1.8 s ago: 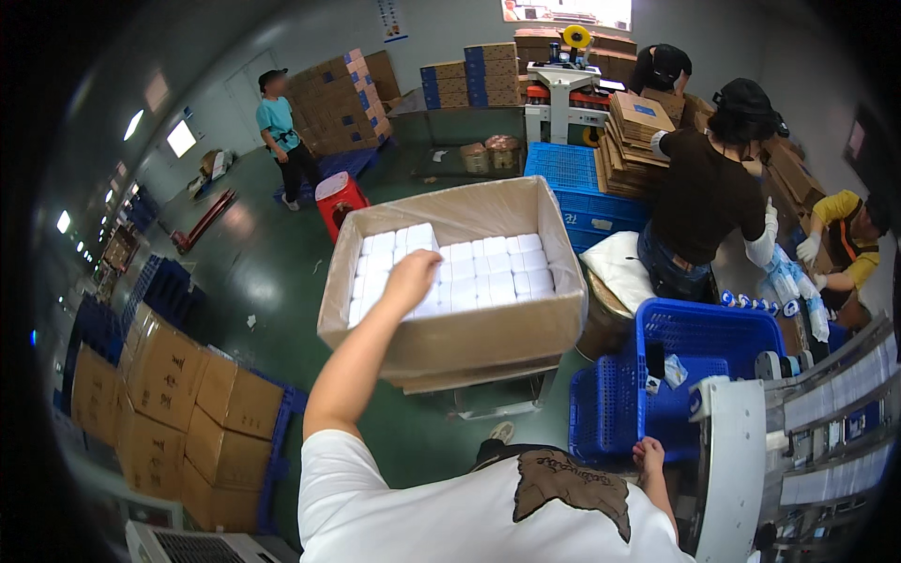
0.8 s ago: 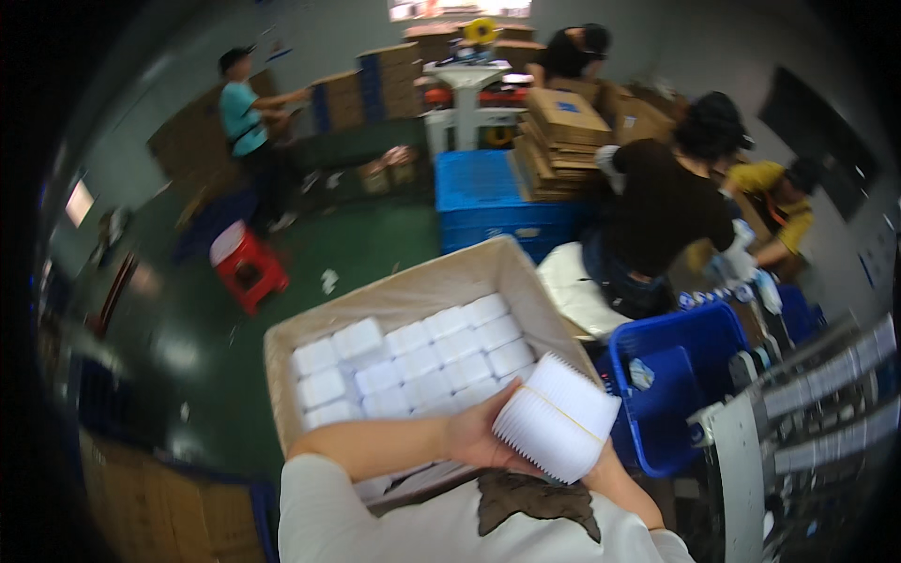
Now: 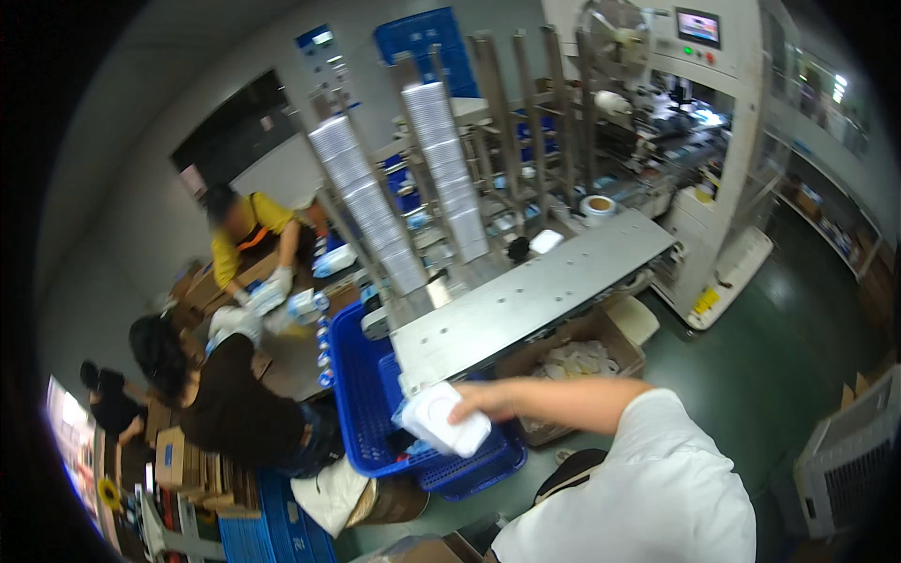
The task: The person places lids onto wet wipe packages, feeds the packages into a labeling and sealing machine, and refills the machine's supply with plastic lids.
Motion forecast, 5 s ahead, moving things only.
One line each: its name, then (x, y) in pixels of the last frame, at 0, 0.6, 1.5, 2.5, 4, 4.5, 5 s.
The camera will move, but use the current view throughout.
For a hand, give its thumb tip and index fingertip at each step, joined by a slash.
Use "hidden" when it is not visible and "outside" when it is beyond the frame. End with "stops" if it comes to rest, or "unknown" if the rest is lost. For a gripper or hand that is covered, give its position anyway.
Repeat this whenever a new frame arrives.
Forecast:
stack of white plastic lids: (445, 419) (508, 288) (467, 257) (402, 23) (421, 64) stops
stack of white plastic lids: hidden hidden (483, 340) (470, 350) (467, 319) (479, 314) (458, 302)
left hand: (406, 546)/(384, 533) (474, 399)/(440, 368) (496, 346)/(467, 300) (442, 346)/(457, 341) (444, 330)/(432, 338) (463, 357)/(464, 359) (468, 350)/(457, 342)
right hand: (450, 422)/(422, 402) (515, 315)/(516, 252) (471, 289)/(463, 221) (414, 40)/(384, 4) (480, 298)/(473, 294) (492, 338)/(468, 285) (462, 329)/(468, 267)

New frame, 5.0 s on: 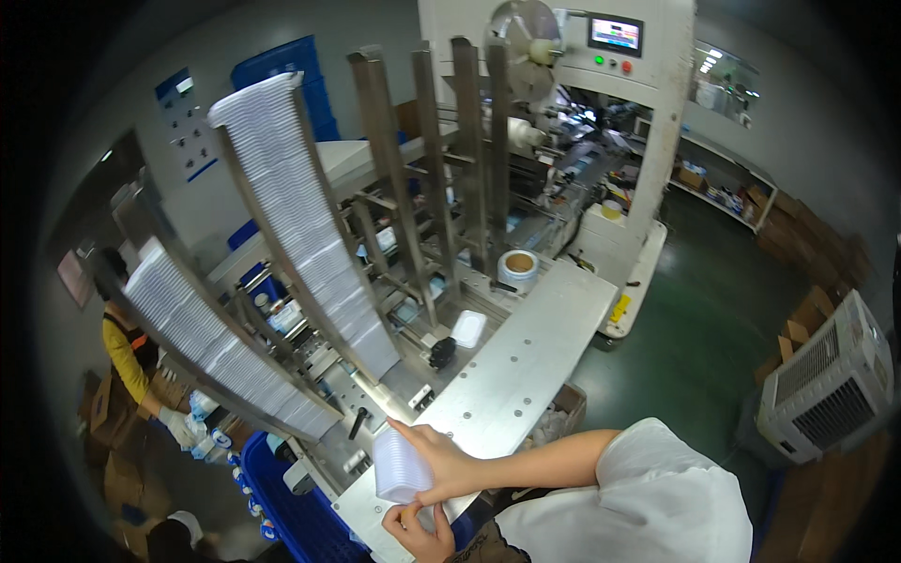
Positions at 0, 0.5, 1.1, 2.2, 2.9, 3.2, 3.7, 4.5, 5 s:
stack of white plastic lids: (400, 466) (139, 269) (131, 230) (130, 232) (130, 232) (130, 232) hidden hidden hidden
left hand: (434, 510)/(417, 505) (430, 508)/(424, 509) (431, 506)/(425, 508) (430, 502)/(418, 498) (503, 505)/(505, 506) (538, 438)/(521, 427) (614, 301)/(614, 292) (570, 292)/(564, 284) (562, 331)/(550, 339)
right hand: (419, 497)/(394, 417) (172, 347)/(176, 144) (169, 246)/(108, 195) (222, 155)/(247, 90) (595, 419)/(585, 408) (680, 393)/(676, 389) (670, 313)/(664, 308) (548, 161)/(545, 158) (523, 166)/(523, 167)

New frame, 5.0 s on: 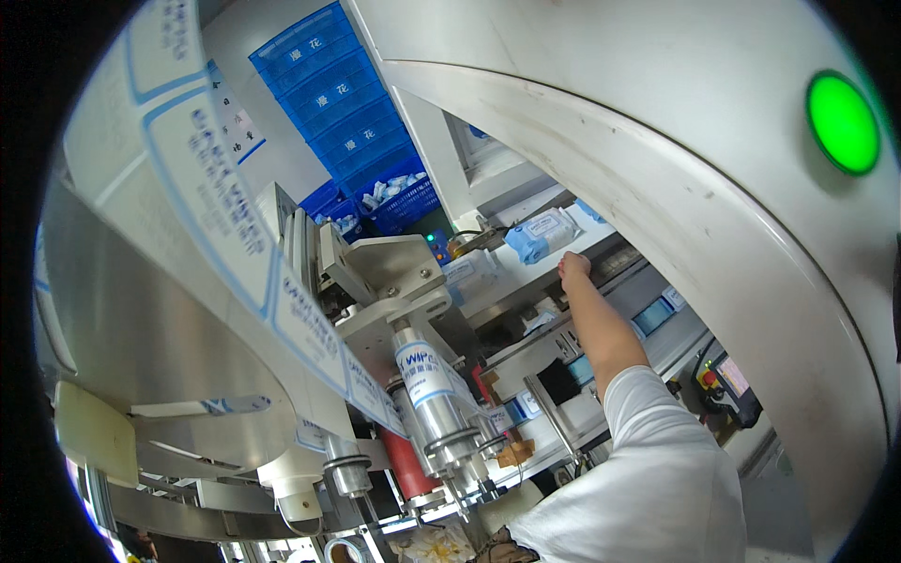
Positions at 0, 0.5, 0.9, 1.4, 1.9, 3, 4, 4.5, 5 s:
blue baby wipes pack: hidden (573, 218) (564, 223) (581, 280) outside outside outside (602, 294) (496, 251)
left hand: outside outside outside outside (446, 558)/(475, 539) outside (407, 562)/(427, 544) (486, 537)/(485, 533) (455, 546)/(460, 549)
right hand: (563, 253)/(565, 253) (563, 240)/(568, 242) (542, 244)/(547, 244) (565, 319)/(571, 322) outside outside outside (584, 309)/(608, 294) (489, 249)/(499, 251)

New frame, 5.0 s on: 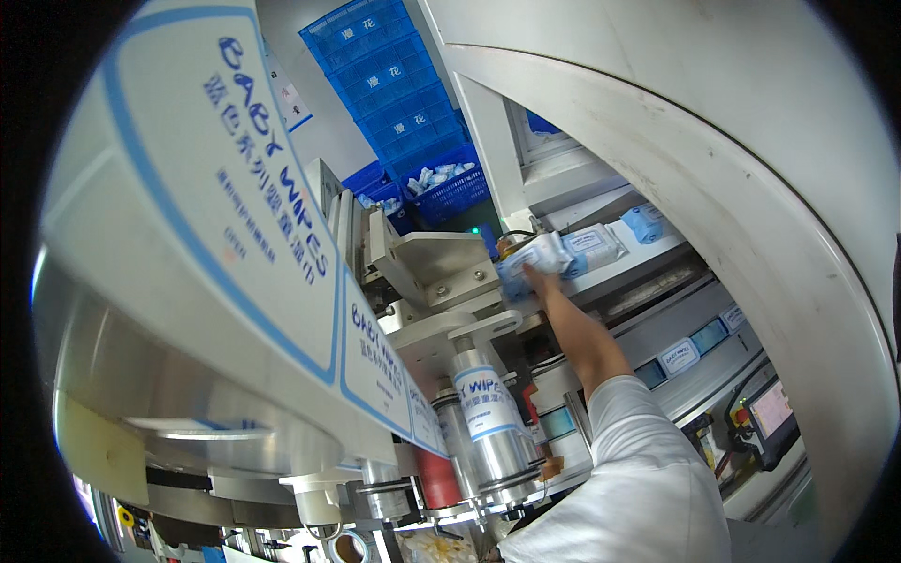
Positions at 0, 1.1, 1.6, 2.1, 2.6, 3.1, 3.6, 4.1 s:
blue baby wipes pack: hidden (576, 263) (587, 543) outside outside outside (556, 529) (631, 244)
left hand: (461, 556)/(466, 559) outside outside/(525, 555) outside outside outside outside/(490, 555) (462, 557)/(461, 554)
right hand: (526, 261)/(536, 263) (588, 280)/(589, 278) outside outside outside outside (585, 551)/(577, 522) (617, 257)/(650, 252)

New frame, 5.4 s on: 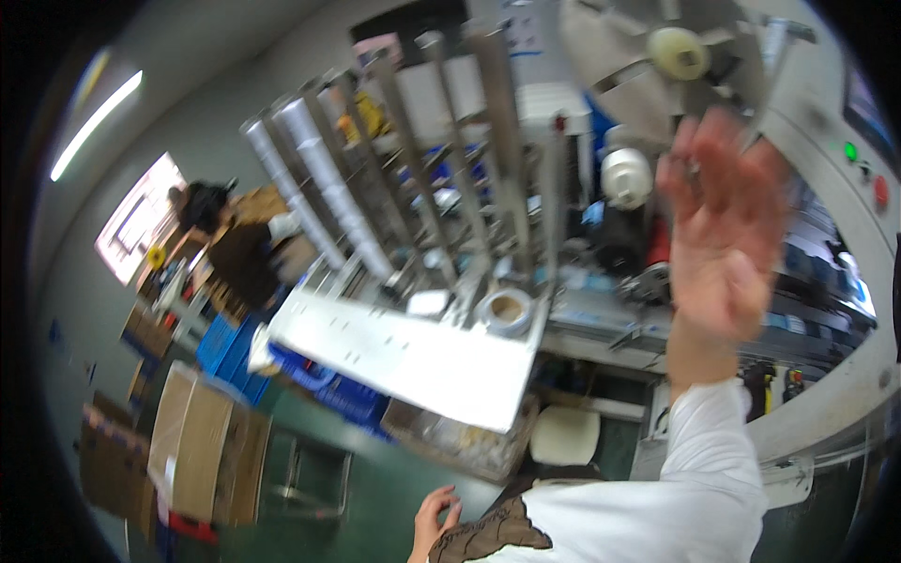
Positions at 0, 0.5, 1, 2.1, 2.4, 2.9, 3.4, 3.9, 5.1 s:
small bunch of white plastic lids: (428, 303) (428, 303) (428, 303) (428, 303) (436, 301) (372, 341) (388, 393) (410, 406) (260, 323)
left hand: (457, 504)/(455, 500) (392, 558)/(386, 554) (316, 492)/(313, 489) (363, 428)/(364, 425) (351, 424)/(352, 421) (332, 369)/(364, 372) (361, 360)/(398, 372) (385, 377)/(425, 384) (269, 308)/(312, 319)

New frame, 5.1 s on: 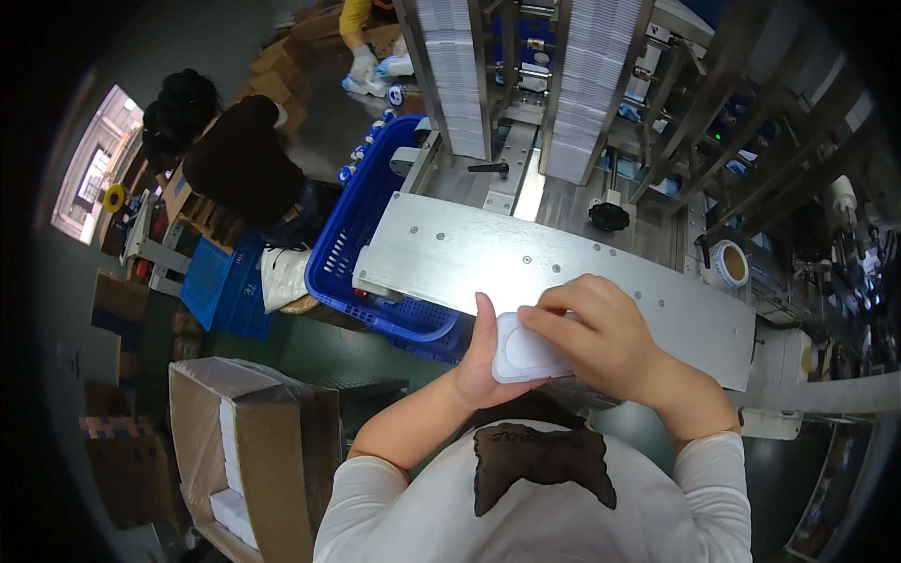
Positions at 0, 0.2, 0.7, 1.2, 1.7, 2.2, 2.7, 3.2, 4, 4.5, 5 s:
small bunch of white plastic lids: (532, 348) (495, 342) (537, 358) (590, 386) (588, 391) (602, 406) (587, 403) (610, 407) (606, 390) (602, 388) (610, 379)
left hand: (471, 286)/(575, 297) (453, 278)/(559, 298) (487, 282)/(592, 309) (532, 298)/(627, 329) (527, 306)/(630, 337) (540, 313)/(635, 343) (530, 315)/(628, 339) (545, 320)/(635, 339) (543, 317)/(629, 333) (535, 320)/(625, 327) (541, 314)/(618, 310)
right hand: (560, 332)/(539, 313) (568, 303)/(547, 278) (581, 335)/(571, 317) (605, 351)/(606, 334) (639, 359)/(640, 333) (632, 370)/(627, 354) (681, 344)/(683, 331) (645, 382)/(644, 369) (650, 372)/(651, 355) (669, 369)/(677, 349) (630, 384)/(637, 366)

